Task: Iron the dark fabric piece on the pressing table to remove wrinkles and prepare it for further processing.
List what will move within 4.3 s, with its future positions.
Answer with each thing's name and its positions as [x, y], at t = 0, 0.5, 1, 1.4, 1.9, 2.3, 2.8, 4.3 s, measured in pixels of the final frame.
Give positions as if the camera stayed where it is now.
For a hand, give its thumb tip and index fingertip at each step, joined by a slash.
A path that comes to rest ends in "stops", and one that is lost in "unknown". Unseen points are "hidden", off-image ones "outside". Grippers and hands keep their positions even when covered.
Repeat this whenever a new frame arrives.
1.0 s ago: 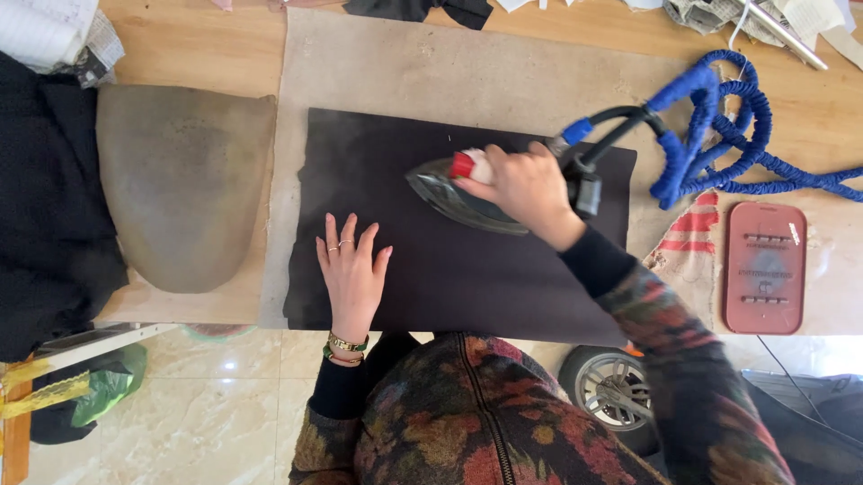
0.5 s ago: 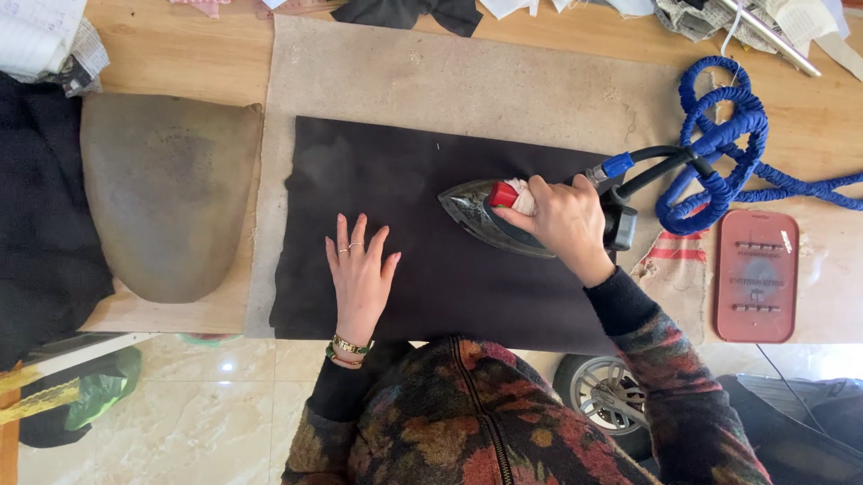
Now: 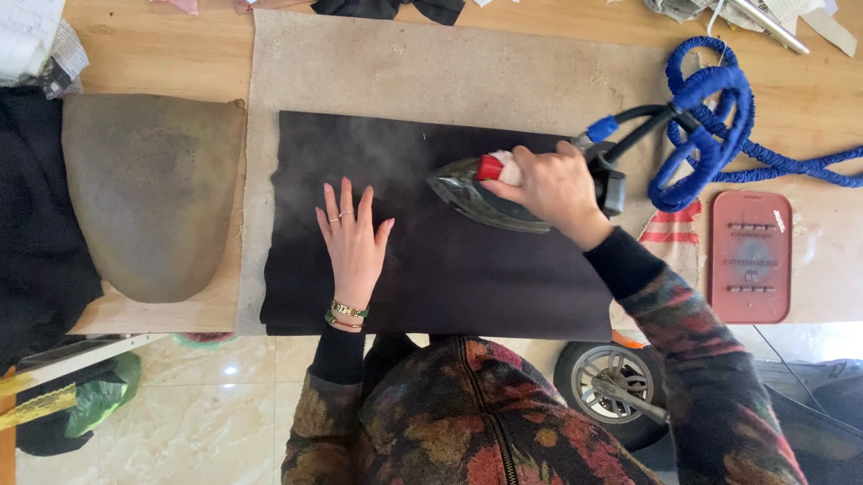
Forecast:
steam iron with blue hose: [520, 190] [588, 216] [583, 195] [584, 210] [583, 195] [582, 189] [568, 211] [550, 187]
left hand: [391, 221]/[369, 190] [386, 223]/[367, 195] [390, 221]/[373, 193] [392, 221]/[375, 192] [443, 235]/[436, 199] [460, 240]/[459, 208] [442, 235]/[438, 205] [369, 213]/[354, 190]
right hand: [486, 185]/[520, 168] [565, 217]/[606, 205] [554, 195]/[596, 181] [557, 211]/[596, 198] [555, 189]/[598, 180] [553, 183]/[594, 172] [538, 218]/[577, 197] [517, 177]/[560, 174]

